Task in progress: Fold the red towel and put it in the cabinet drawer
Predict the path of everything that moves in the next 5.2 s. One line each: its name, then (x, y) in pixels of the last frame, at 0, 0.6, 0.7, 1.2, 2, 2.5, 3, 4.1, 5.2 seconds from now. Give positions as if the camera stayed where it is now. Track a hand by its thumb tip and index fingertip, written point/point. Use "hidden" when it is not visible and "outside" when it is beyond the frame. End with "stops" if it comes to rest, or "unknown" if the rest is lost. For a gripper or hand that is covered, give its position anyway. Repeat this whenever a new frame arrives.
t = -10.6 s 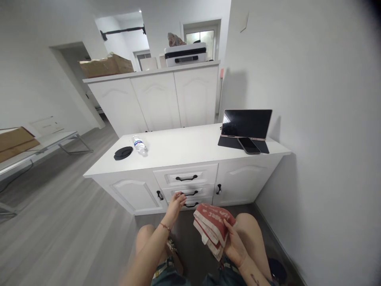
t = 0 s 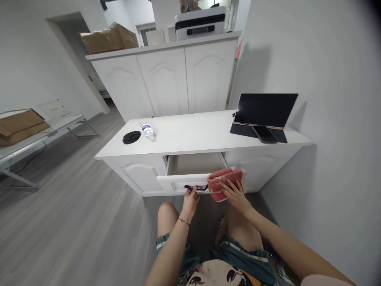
red and white towel: (224, 182) (202, 186) (197, 186) (171, 187) (183, 195) (218, 194) (215, 183) (227, 180) (209, 191)
white drawer with black handle: (199, 184) (198, 183) (199, 183) (199, 183) (199, 183) (198, 183) (197, 184) (197, 180) (195, 163)
left hand: (196, 186)/(195, 189) (192, 190)/(194, 188) (187, 191)/(190, 189) (181, 210)/(184, 211) (180, 208)/(178, 207) (196, 188)/(193, 191) (198, 188)/(195, 188) (197, 183)/(194, 184) (196, 164)/(192, 167)
right hand: (228, 194)/(219, 190) (210, 196)/(198, 190) (203, 196)/(192, 190) (175, 198)/(166, 192) (190, 203)/(181, 200) (222, 200)/(212, 197) (224, 191)/(210, 186) (234, 190)/(223, 182) (210, 205)/(208, 199)

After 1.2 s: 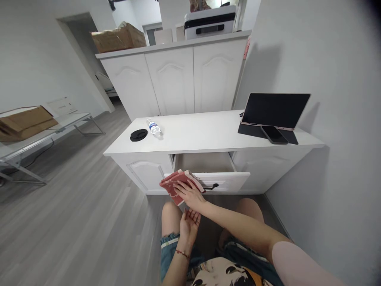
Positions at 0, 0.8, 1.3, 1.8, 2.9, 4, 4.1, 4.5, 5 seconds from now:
red and white towel: (178, 185) (189, 193) (225, 194) (223, 182) (234, 180) (216, 190) (216, 189) (216, 194) (215, 218)
white drawer with black handle: (206, 182) (206, 182) (205, 182) (204, 183) (204, 179) (202, 162) stops
left hand: (188, 208)/(190, 209) (187, 206)/(185, 205) (203, 187)/(200, 190) (206, 186)/(202, 187) (204, 182)/(201, 183) (203, 163)/(199, 166) stops
right hand: (182, 196)/(173, 190) (197, 202)/(187, 199) (229, 200)/(218, 197) (232, 191)/(218, 185) (241, 190)/(230, 182) (217, 204)/(216, 198) (219, 203)/(216, 197) (225, 196)/(221, 194) (216, 214)/(216, 212)

